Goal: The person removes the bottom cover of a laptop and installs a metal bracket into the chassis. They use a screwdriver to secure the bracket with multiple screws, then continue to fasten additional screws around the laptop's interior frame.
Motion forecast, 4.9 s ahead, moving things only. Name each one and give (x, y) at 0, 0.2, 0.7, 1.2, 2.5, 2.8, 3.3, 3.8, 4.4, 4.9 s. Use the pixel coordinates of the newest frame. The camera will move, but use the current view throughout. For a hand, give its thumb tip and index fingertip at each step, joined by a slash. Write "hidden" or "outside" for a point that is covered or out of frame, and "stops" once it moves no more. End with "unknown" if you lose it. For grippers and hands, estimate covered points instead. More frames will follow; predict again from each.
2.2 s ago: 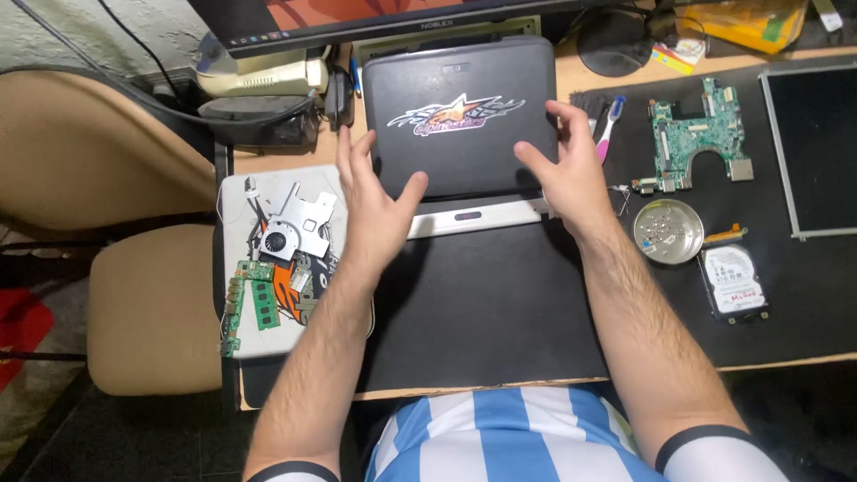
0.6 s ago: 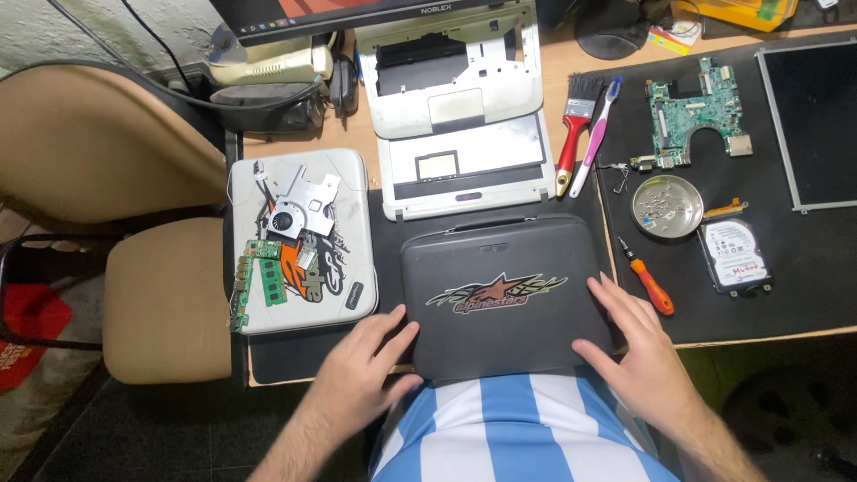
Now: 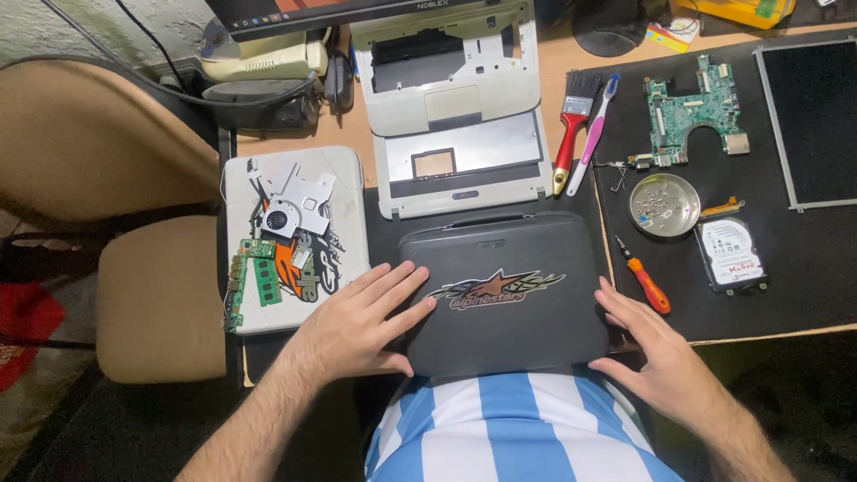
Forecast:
black laptop chassis with lid: (501, 295) (504, 295) (492, 239) (489, 228) (497, 212) stops
metal bracket with cooling fan: (297, 204) (297, 204) (297, 204) (297, 204) (297, 204) (297, 204) (294, 202) (301, 199) (301, 198) (336, 215)
left hand: (424, 379)/(431, 301) (420, 382)/(433, 298) (355, 146)/(392, 204) (389, 139)/(364, 142) (445, 358)/(434, 351) (414, 337)/(404, 339) (290, 241)/(269, 221) (292, 244)/(280, 230) (293, 234)/(279, 228) (309, 253)/(297, 241)
right hand: (594, 370)/(598, 293) (598, 362)/(613, 281) (589, 359)/(599, 267) (590, 359)/(574, 285) (571, 351)/(569, 286) (511, 337)/(502, 296) (468, 339)/(458, 317) (470, 337)/(460, 315) (470, 339)/(458, 317) (463, 313)/(450, 262)

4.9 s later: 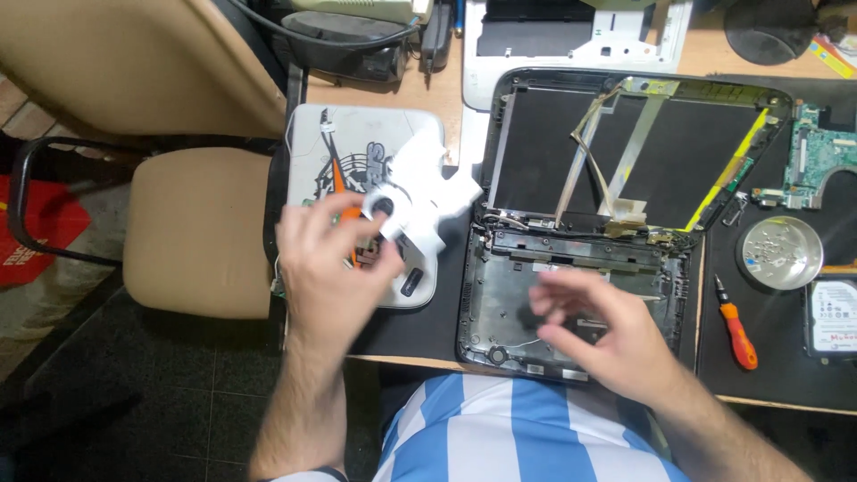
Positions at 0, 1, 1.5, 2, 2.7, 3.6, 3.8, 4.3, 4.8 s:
metal bracket with cooling fan: (422, 198) (582, 287) (586, 292) (589, 293) (585, 294) (580, 296) (580, 293) (560, 273) (558, 273)
red-orange screwdriver: (734, 327) (734, 327) (734, 327) (734, 327) (734, 327) (734, 327) (734, 327) (727, 324) (628, 342)
left hand: (385, 235)/(377, 221) (553, 317)/(553, 297) (559, 330)/(558, 307) (557, 344)/(566, 299) (560, 327)/(566, 309) (570, 320)/(567, 315) (559, 312)/(555, 310) (539, 291)/(541, 290) (536, 292)/(529, 289)
right hand: (541, 332)/(539, 275) (580, 312)/(606, 268) (578, 320)/(591, 274) (585, 318)/(594, 276) (580, 321)/(597, 284) (575, 323)/(590, 288) (628, 319)/(652, 274) (718, 333)/(733, 321) (614, 346)/(627, 331)

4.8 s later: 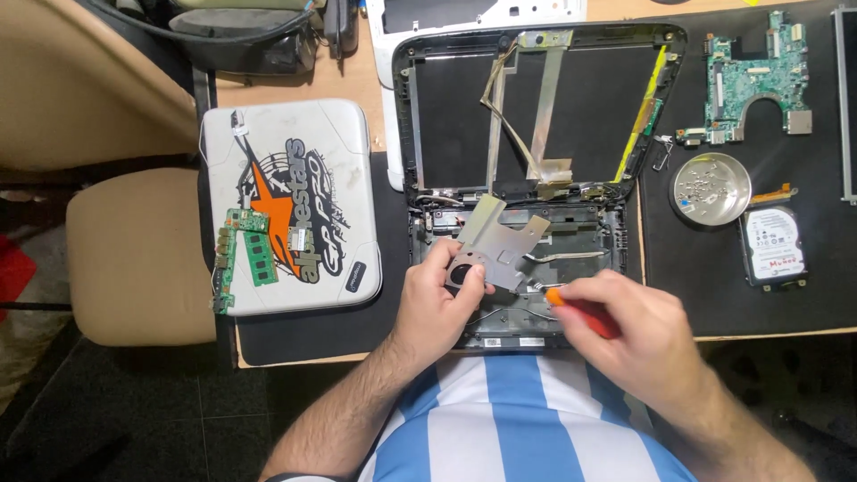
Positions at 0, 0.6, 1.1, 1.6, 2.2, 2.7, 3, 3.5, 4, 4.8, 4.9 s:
metal bracket with cooling fan: (495, 246) (493, 242) (493, 243) (488, 242) (489, 244) (491, 248) (494, 248) (504, 256) (533, 297) (524, 281) (524, 281)
red-orange screwdriver: (568, 304) (539, 293) (534, 293) (523, 284) (522, 282) (524, 287) (525, 288) (680, 274) stops
left hand: (478, 268)/(472, 267) (478, 268)/(470, 263) (481, 271)/(474, 266) (475, 267)/(465, 258) (477, 264)/(471, 260) (478, 268)/(476, 265) (478, 269)/(478, 268) (486, 278)/(475, 281) (507, 283)/(508, 287) (503, 272)/(507, 272) (501, 273)/(505, 270)
right hand: (556, 311)/(566, 294) (530, 297)/(543, 288) (525, 293)/(538, 292) (522, 288)/(527, 282) (517, 289)/(524, 280) (519, 292)/(527, 293) (524, 288)/(523, 288) (674, 273)/(681, 258) (638, 301)/(654, 269) (518, 327)/(526, 261) (519, 326)/(525, 263)

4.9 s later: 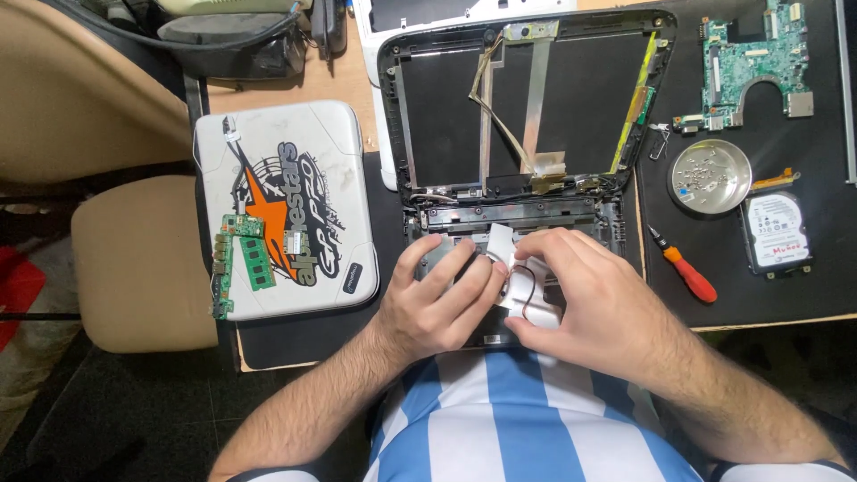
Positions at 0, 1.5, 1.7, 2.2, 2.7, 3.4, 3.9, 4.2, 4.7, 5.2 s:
metal bracket with cooling fan: (520, 278) (450, 275) (450, 275) (451, 276) (450, 276) (450, 275) (462, 280) (462, 280) (469, 278) (476, 279)
left hand: (495, 271)/(500, 268) (413, 307)/(403, 310) (409, 308)/(403, 311) (408, 307)/(403, 311) (410, 305)/(404, 311) (413, 304)/(409, 312) (423, 306)/(418, 302) (425, 305)/(420, 302) (459, 295)/(457, 293) (465, 297)/(479, 284)
right hand: (518, 324)/(521, 260) (466, 310)/(458, 271) (464, 311)/(456, 272) (464, 312)/(454, 272) (465, 313)/(453, 273) (467, 309)/(447, 268) (520, 313)/(513, 275) (531, 312)/(527, 291) (529, 306)/(525, 294) (515, 306)/(514, 298)

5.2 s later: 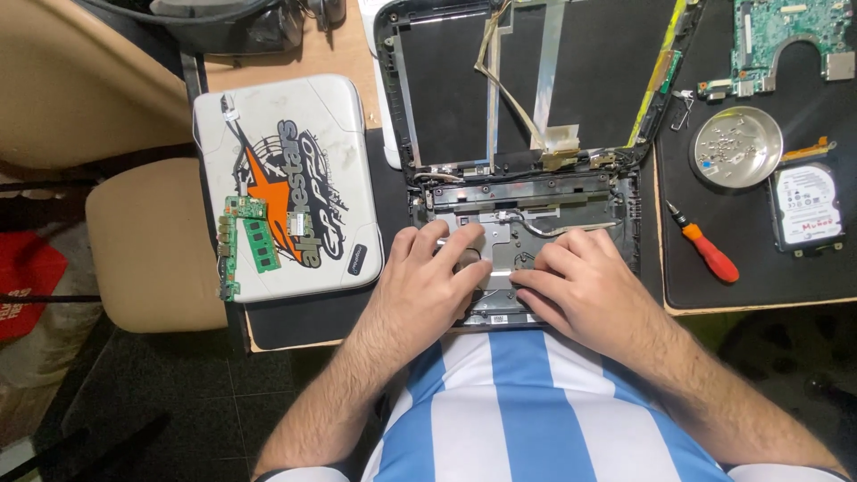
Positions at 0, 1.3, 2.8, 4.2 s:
red-orange screwdriver: (703, 245) (783, 239) (774, 262) (768, 233)
left hand: (470, 279)/(484, 266) (502, 274)/(496, 260) (511, 284)/(496, 265) (506, 281)/(498, 261)
right hand: (521, 288)/(521, 280) (796, 221)/(804, 208) (725, 252)/(749, 251) (746, 211)/(767, 219)

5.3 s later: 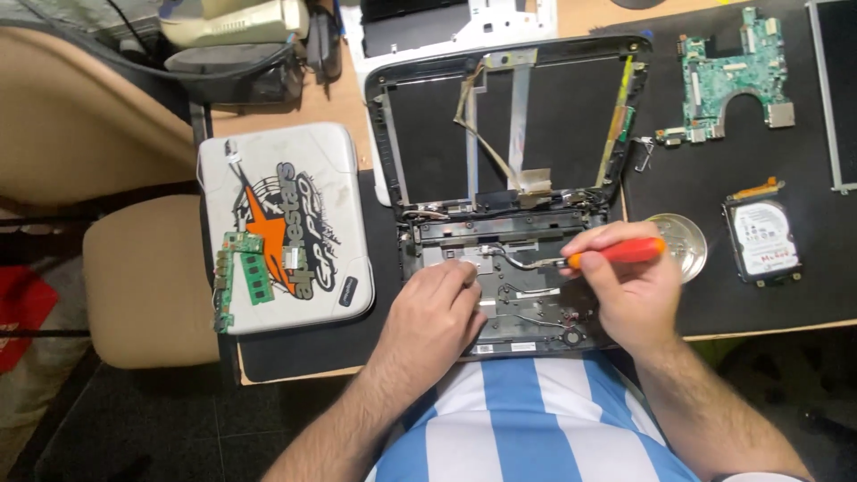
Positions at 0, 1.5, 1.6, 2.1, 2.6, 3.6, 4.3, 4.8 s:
red-orange screwdriver: (605, 256) (522, 258) (522, 259) (514, 262) (514, 260) (525, 246) stops
left hand: (482, 312)/(474, 289) (481, 310)/(471, 286) (481, 310)/(471, 285) (483, 310)/(472, 285) (483, 310)/(472, 285) (475, 285)/(471, 268) (477, 280)/(472, 280) (480, 285)/(467, 281)
right hand: (581, 249)/(595, 246) (501, 266)/(515, 246) (501, 266)/(515, 246) (497, 271)/(507, 250) (496, 271)/(507, 249) (509, 261)/(531, 216) stops

